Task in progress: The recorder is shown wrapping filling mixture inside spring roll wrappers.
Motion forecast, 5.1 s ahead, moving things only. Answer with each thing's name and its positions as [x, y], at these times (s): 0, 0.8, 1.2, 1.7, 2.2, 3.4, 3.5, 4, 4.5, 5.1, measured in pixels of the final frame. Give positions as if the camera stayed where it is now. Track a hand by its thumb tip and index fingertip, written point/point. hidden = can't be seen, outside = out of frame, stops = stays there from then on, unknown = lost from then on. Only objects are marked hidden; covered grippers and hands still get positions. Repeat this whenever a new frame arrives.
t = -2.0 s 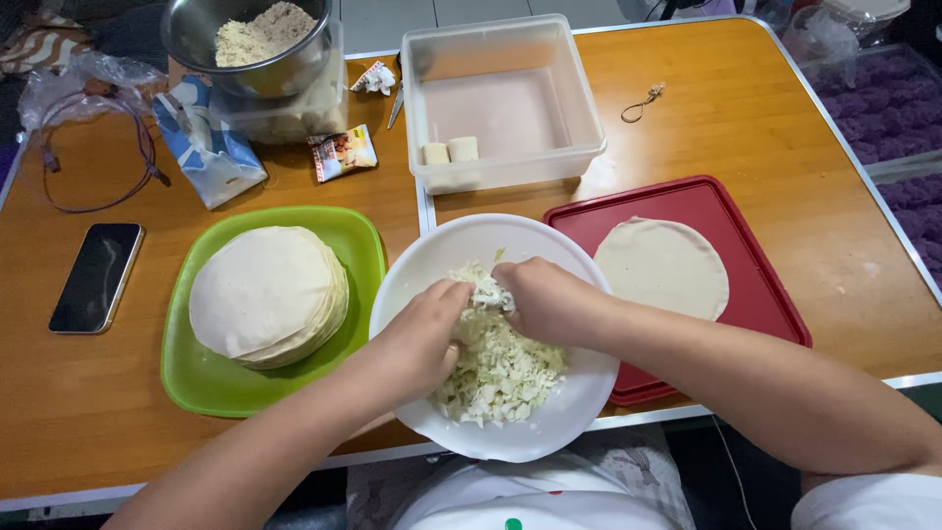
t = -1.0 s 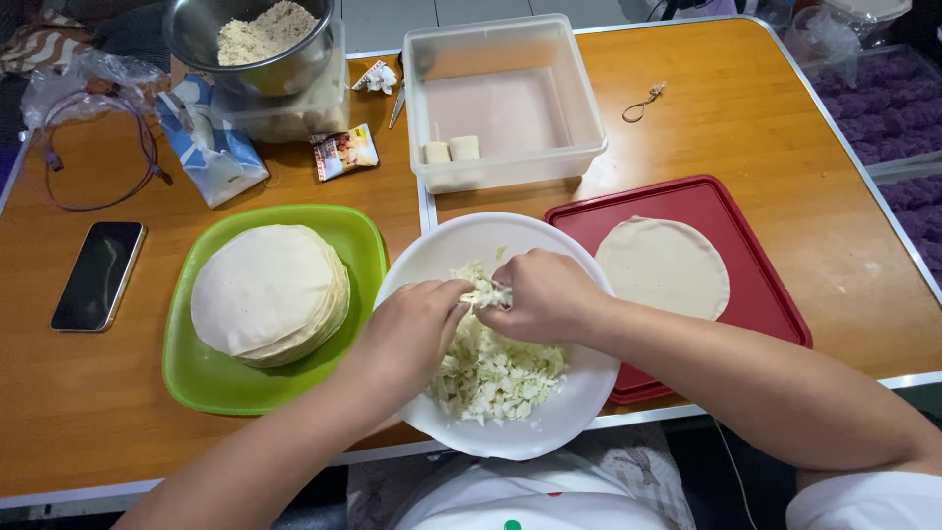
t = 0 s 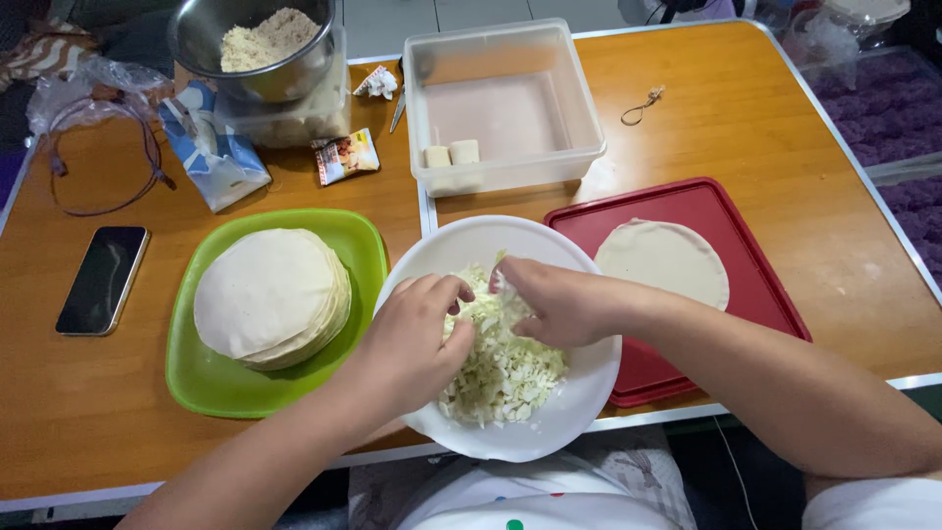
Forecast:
white plastic bowl: [497, 339] [497, 339] [497, 339] [497, 339] [497, 339] [497, 339] [497, 339] [506, 313] stops
shredded cabbage filling: [499, 353] [502, 353] [500, 354] [495, 350] [488, 349] [472, 350] [469, 355] [498, 310] [499, 332] [476, 336]
left hand: [464, 317]/[461, 299] [459, 327]/[461, 307] [465, 324]/[473, 310] [441, 336]/[462, 283] [452, 348]/[469, 323] [450, 308]/[471, 274] [441, 302]/[469, 274] [446, 314]/[460, 277] [446, 317]/[468, 282] [448, 334]/[463, 307]
right hand: [515, 333]/[500, 293] [509, 304]/[494, 291] [501, 329]/[502, 316] [527, 317]/[480, 279] [541, 356]/[530, 331] [492, 364]/[495, 348] [475, 394]/[450, 358] [502, 333]/[490, 321] [485, 302]/[501, 296] [504, 316]/[462, 271]

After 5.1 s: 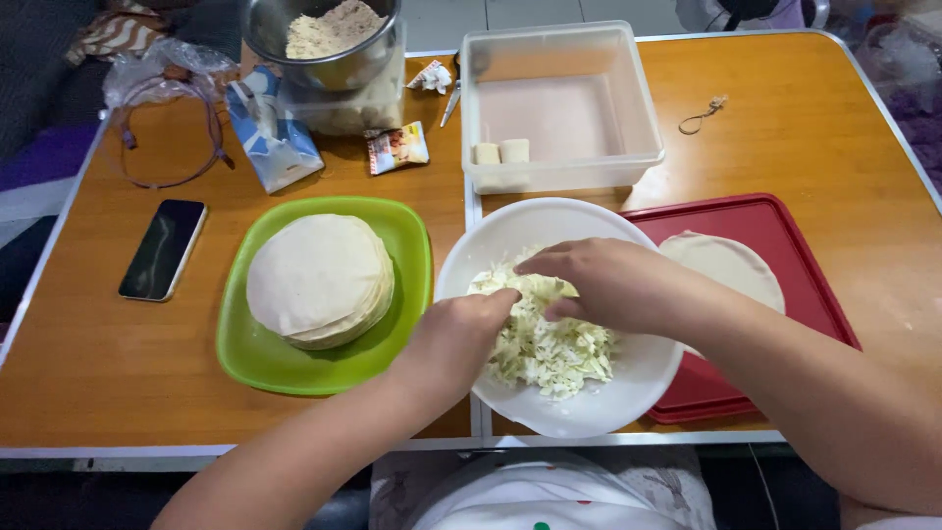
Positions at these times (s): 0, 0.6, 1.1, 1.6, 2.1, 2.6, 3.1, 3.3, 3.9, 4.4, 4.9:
shredded cabbage filling: [545, 333] [571, 302] stops
left hand: [495, 330]/[512, 304] [476, 248]/[551, 263] [467, 244]/[560, 273] [468, 243]/[537, 251] [532, 256]/[502, 291] [425, 234]/[514, 253] [499, 262]/[519, 256] [485, 263]/[510, 256] [456, 260]/[556, 280] [431, 279]/[532, 268] [407, 262]/[516, 256]
right hand: [553, 317]/[513, 269] [515, 371]/[497, 282] [517, 365]/[505, 273] [547, 307]/[535, 272] [545, 293]/[579, 301] [558, 320]/[557, 278] [515, 393]/[487, 297] [534, 331]/[550, 266] [526, 337]/[514, 266] [575, 306]/[581, 258] [547, 331]/[546, 251]

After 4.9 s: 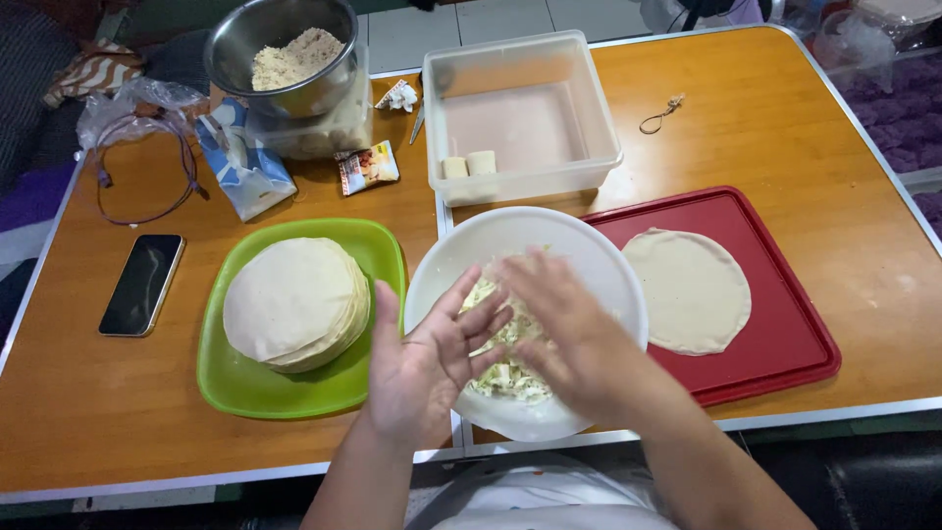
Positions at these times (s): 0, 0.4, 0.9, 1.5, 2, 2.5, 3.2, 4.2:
left hand: [366, 290]/[481, 272] [368, 277]/[479, 257] [402, 278]/[465, 262] [536, 330]/[506, 294] [554, 354]/[515, 258] [533, 305]/[495, 238] [605, 361]/[635, 285] [495, 359]/[463, 332]
right hand: [511, 345]/[505, 266] [494, 386]/[473, 311] [526, 350]/[506, 297] [517, 358]/[545, 291] [645, 230]/[516, 269] [641, 208]/[527, 235] [595, 209]/[498, 251] [532, 326]/[545, 286]

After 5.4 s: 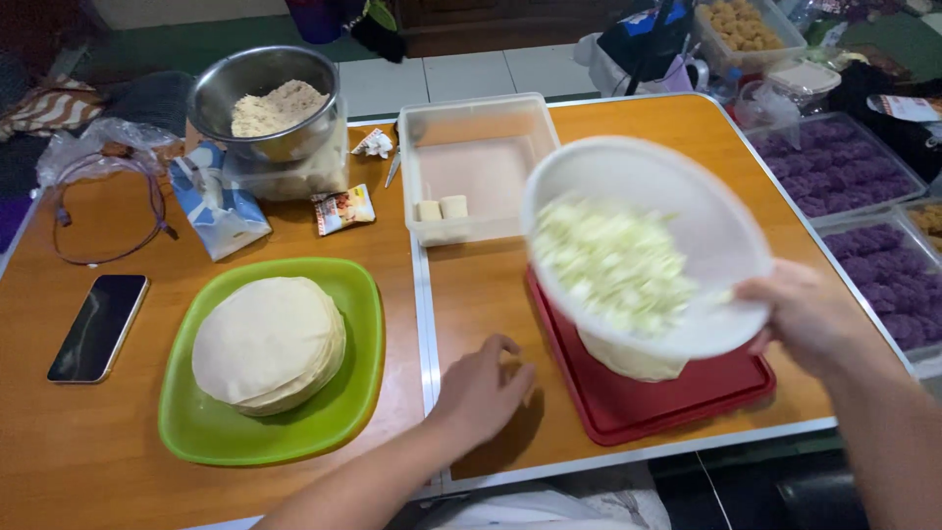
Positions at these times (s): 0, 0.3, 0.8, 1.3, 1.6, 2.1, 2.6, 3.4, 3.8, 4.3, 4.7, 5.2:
white plastic bowl: [648, 247] [748, 228] [707, 270] [659, 258] stops
red plastic lid: [648, 339] [644, 335] [523, 345] [495, 349] [496, 349] [504, 343] [507, 339] stops
single spring roll wrapper: [633, 358] [634, 323] [511, 335] [482, 339] [485, 338] [493, 333] [495, 329] [492, 320] stops
shredded cabbage filling: [612, 265] [709, 245] [675, 286] [635, 274] [620, 263] stops
small clump of cabbage filling: hidden hidden hidden hidden hidden hidden [625, 231] [499, 331] [499, 352] [503, 349] stops
left hand: [530, 368]/[510, 355] [565, 345]/[549, 375] [434, 350]/[421, 369] [400, 363]/[377, 368] [433, 325]/[415, 326] [431, 350]/[436, 305] [427, 348]/[434, 304] [486, 354]/[474, 317] [501, 382]/[499, 330] [490, 363]/[494, 345] stops
right hand: [742, 285]/[735, 289] [832, 286]/[819, 288] [786, 301]/[779, 305] [726, 260]/[762, 239] [635, 269]/[622, 254] [621, 272]/[626, 275] [633, 243]/[630, 235] [505, 328]/[500, 325] [510, 350]/[504, 339] [512, 358]/[502, 337] [514, 356]/[506, 338] [519, 360]/[515, 341]

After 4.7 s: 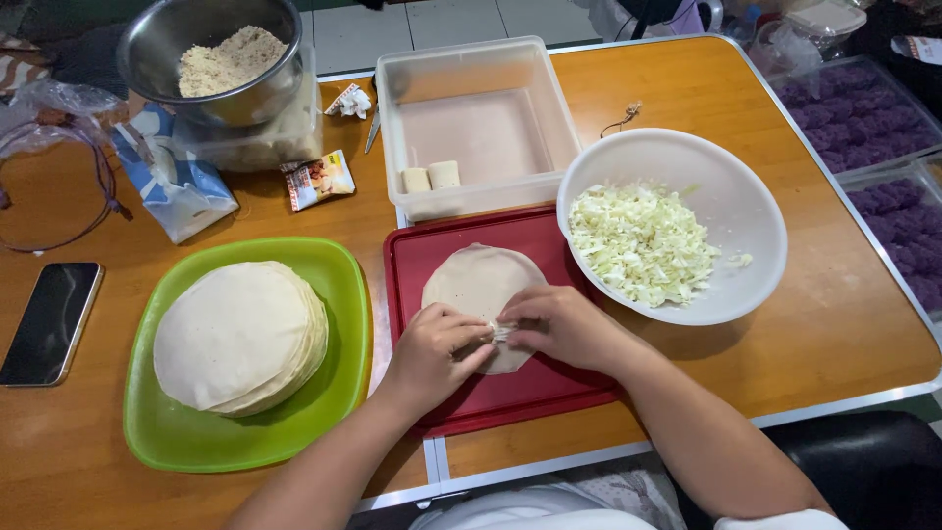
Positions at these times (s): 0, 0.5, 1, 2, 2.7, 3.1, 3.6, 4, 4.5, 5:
left hand: [489, 350]/[489, 331] [488, 353]/[486, 329] [481, 360]/[496, 338] [489, 327]/[487, 296] [481, 317]/[483, 307] [465, 332]/[486, 304] [456, 335]/[481, 307] [450, 337]/[482, 299] [461, 317]/[437, 262] [522, 380]/[500, 304]
right hand: [512, 342]/[503, 323] [518, 346]/[513, 326] [525, 382]/[520, 373] [514, 320]/[510, 311] [507, 303]/[510, 291] [524, 331]/[501, 305] [528, 334]/[499, 300] [533, 339]/[499, 297] [554, 315]/[534, 286] [530, 357]/[541, 302]

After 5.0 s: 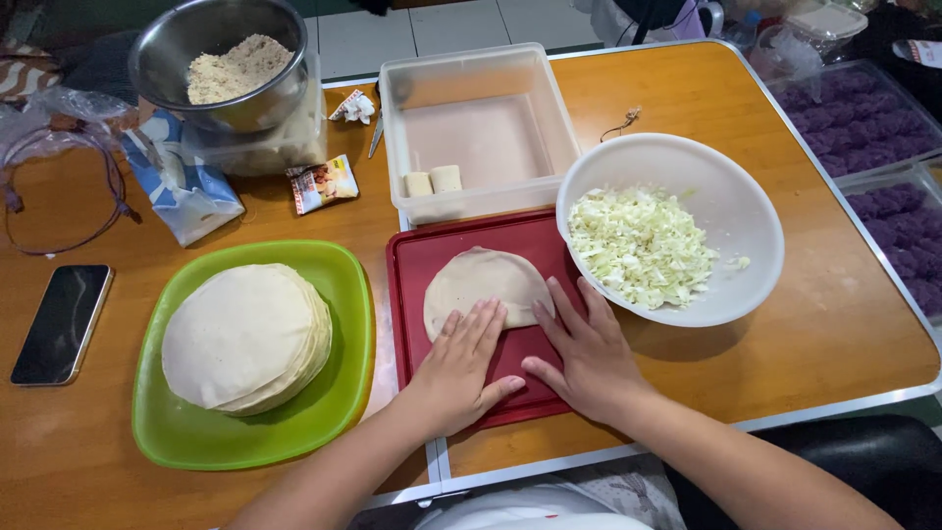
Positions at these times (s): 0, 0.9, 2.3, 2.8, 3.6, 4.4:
left hand: [520, 382]/[499, 307] [485, 266]/[491, 238] [493, 278]/[496, 273] [487, 277]/[501, 263] [488, 287]/[497, 251] [485, 304]/[502, 275]
right hand: [528, 359]/[539, 304] [547, 317]/[558, 307] [516, 325]/[517, 316] [512, 329]/[512, 321] [516, 345]/[495, 320] [509, 353]/[496, 327]

